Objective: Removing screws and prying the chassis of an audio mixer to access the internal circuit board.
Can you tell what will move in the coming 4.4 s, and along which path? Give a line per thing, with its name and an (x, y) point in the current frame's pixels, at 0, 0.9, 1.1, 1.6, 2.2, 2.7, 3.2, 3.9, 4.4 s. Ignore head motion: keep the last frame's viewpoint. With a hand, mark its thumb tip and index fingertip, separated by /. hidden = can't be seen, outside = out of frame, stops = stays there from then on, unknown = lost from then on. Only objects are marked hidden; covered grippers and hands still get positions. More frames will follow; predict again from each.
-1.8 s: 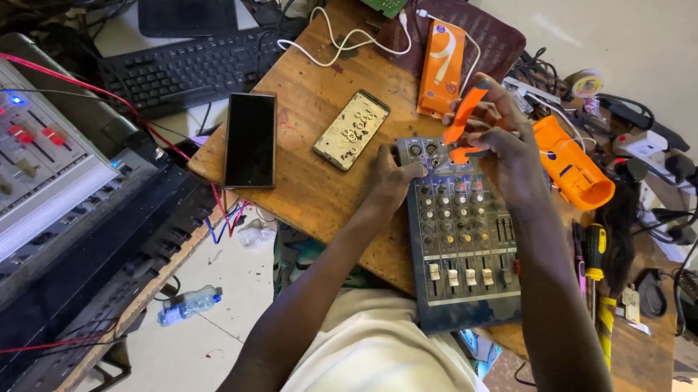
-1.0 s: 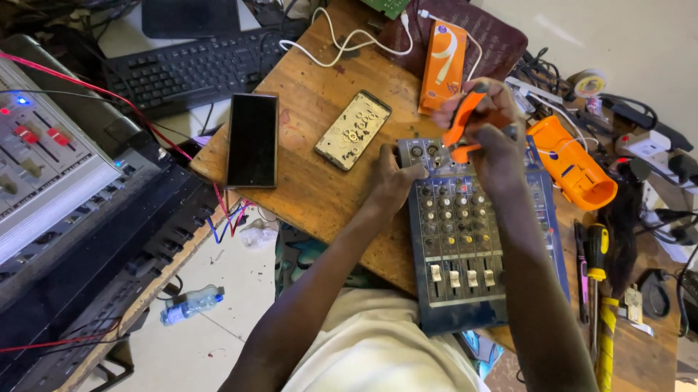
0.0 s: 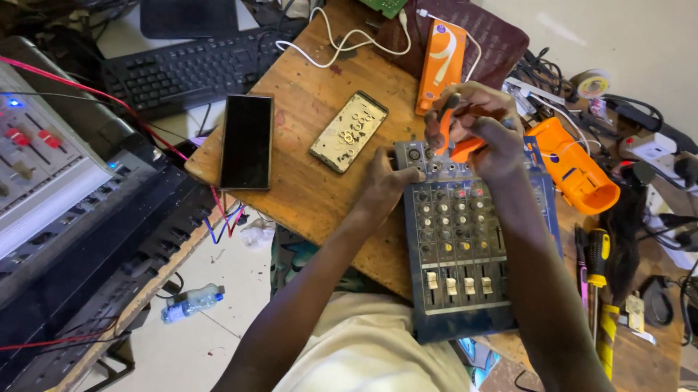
blue audio mixer: (480, 236) (481, 238) (481, 237) (479, 239) (480, 241) (485, 243) (493, 249) (494, 252) (488, 250)
orange-handled pliers: (456, 142) (469, 133) (465, 133) (462, 134) (463, 136) (462, 154) (469, 160) (460, 164) (460, 159)
left hand: (431, 178)/(413, 160) (424, 173)/(407, 158) (430, 180)/(408, 166) (429, 178)/(410, 162) (430, 183)/(410, 165) (433, 182)/(413, 160) (448, 192)/(435, 147) (434, 176)/(431, 171) (437, 185)/(441, 173)
right hand: (454, 127)/(437, 110) (477, 132)/(481, 80) (468, 134)/(483, 86) (467, 134)/(481, 79) (472, 124)/(477, 87) (465, 141)/(436, 125) (468, 144)/(445, 131) (452, 136)/(439, 125) (463, 135)/(448, 101)

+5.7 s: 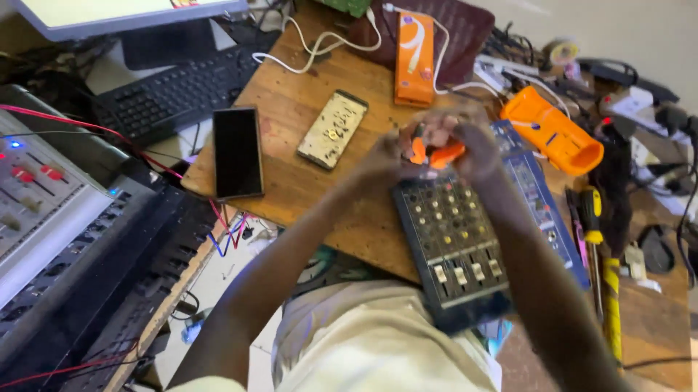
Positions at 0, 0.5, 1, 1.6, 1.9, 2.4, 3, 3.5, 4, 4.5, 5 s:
orange-handled pliers: (433, 154) (467, 153) (440, 124) (451, 150) (490, 138) (609, 152) (646, 170) outside outside (628, 206) (628, 206)
yellow and black screwdriver: (593, 234) (593, 234) (593, 234) (593, 234) (593, 234) (593, 234) (593, 234) (593, 234) (591, 223) (589, 211) (589, 241)
left hand: (439, 169)/(430, 150) (411, 177)/(412, 164) (414, 168)/(413, 166) (435, 156)/(443, 149) (452, 150)/(447, 141) (426, 175)/(420, 156) (422, 179)/(415, 168) (424, 176)/(422, 161) (429, 180)/(418, 170) (407, 159)/(410, 149) (431, 165)/(421, 160)
right hand: (429, 93)/(412, 102) (436, 136)/(412, 148) (410, 107)/(432, 84) (430, 126)/(413, 87) (447, 127)/(448, 124) (546, 153)/(553, 155) (541, 150)/(544, 153) (596, 155)/(592, 158) (597, 189)/(596, 187) (596, 199)/(604, 196) (588, 197)/(597, 202)

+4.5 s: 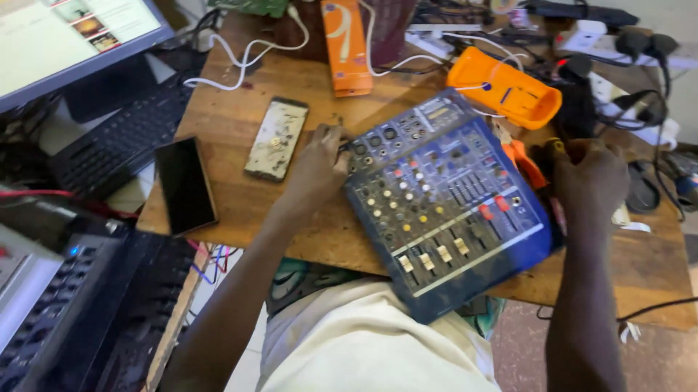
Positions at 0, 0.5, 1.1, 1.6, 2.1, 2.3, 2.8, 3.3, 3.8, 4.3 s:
blue audio mixer: (445, 200) (442, 206) (440, 177) (433, 109) (419, 120) (422, 116) (428, 108) (443, 116) (436, 101) (424, 113)
yellow and black screwdriver: (558, 163) (563, 195) (607, 155) (619, 83) outside outside outside outside outside outside
left hand: (346, 154)/(350, 142) (371, 155)/(363, 151) (368, 104)/(357, 75) outside (352, 8)/(357, 22) (345, 5)/(338, 57) (397, 48)/(364, 15) (374, 60)/outside (392, 81)/(337, 18) (393, 99)/(341, 10)
right hand: (561, 150)/(569, 145) (551, 150)/(562, 153) (649, 80)/(659, 68) unknown

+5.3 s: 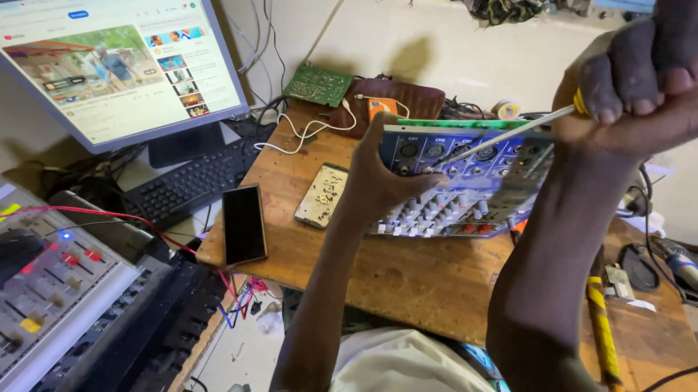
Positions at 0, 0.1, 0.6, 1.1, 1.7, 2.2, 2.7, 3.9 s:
blue audio mixer: (460, 189) (464, 189) (461, 185) (464, 186) (463, 181) (482, 188) (497, 178) (512, 182)
orange-handled pliers: (518, 228) (518, 228) (518, 228) (518, 228) (518, 228) (518, 228) (518, 228) outside
yellow and black screwdriver: (582, 102) (591, 103) (598, 126) (597, 132) (588, 118) (598, 112) (594, 105) (602, 120)
left hand: (445, 182)/(409, 131) (444, 181)/(409, 131) (442, 179)/(410, 132) (442, 178)/(410, 130) (446, 165)/(421, 101) (524, 131)/(524, 118) (532, 125)/(523, 128) (540, 138)/(538, 132)
right hand: (695, 55)/(683, 88) (693, 45)/(684, 81) (693, 76)/(678, 114) (697, 91)/(678, 118) outside/(668, 90) outside (595, 181)/(602, 180) outside

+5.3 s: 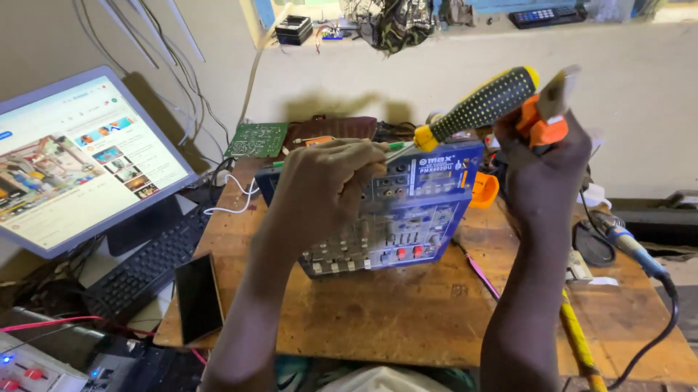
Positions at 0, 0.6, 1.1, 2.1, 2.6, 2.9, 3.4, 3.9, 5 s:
blue audio mixer: (376, 215) (377, 207) (373, 210) (363, 210) (348, 202) (343, 206) (340, 208) (339, 204) (342, 211)
orange-handled pliers: (548, 114) (584, 93) (525, 151) (425, 253) stops
yellow and black screwdriver: (426, 137) (424, 137) (420, 136) (415, 126) (429, 130) (436, 130) (442, 135) (453, 126) (445, 136)
left hand: (378, 165)/(386, 162) (376, 163)/(384, 157) (371, 160)/(382, 159) (362, 155)/(370, 159) (271, 144)/(275, 174) (273, 148)/(276, 178) (271, 150)/(284, 176) (273, 146)/(279, 176) (272, 156)/(273, 187)
right hand: (501, 127)/(512, 129) (511, 109)/(534, 87) (499, 168)/(506, 164) (519, 32)/(495, 23) (518, 61)/(500, 82) (515, 64)/(507, 96) (523, 77)/(508, 98) (516, 70)/(525, 95) (527, 75)/(523, 111)

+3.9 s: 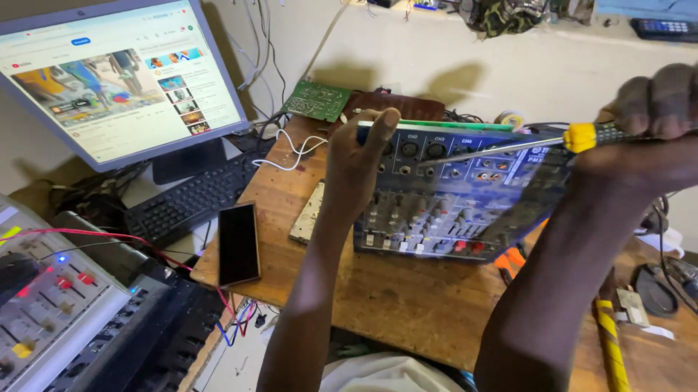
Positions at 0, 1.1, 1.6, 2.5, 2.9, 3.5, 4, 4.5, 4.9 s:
blue audio mixer: (445, 195) (452, 204) (454, 204) (451, 218) (453, 210) (453, 205) (451, 202) (460, 200) (457, 203)
yellow and black screwdriver: (580, 137) (576, 147) (579, 150) (571, 148) (578, 153) (578, 154) (578, 148) (638, 174) (610, 225)
left hand: (393, 117)/(381, 150) (395, 127)/(377, 160) (397, 130)/(388, 163) (395, 138)/(376, 170) (404, 149)/(399, 149) (403, 152)/(393, 165) (400, 153)/(392, 158) (408, 169)/(385, 123) (409, 181)/(381, 130)
right hand: (695, 89)/(695, 122) outside/(696, 140) (679, 131)/(683, 119) outside outside/(697, 126) (679, 108)/(690, 126) outside/(691, 152) outside outside

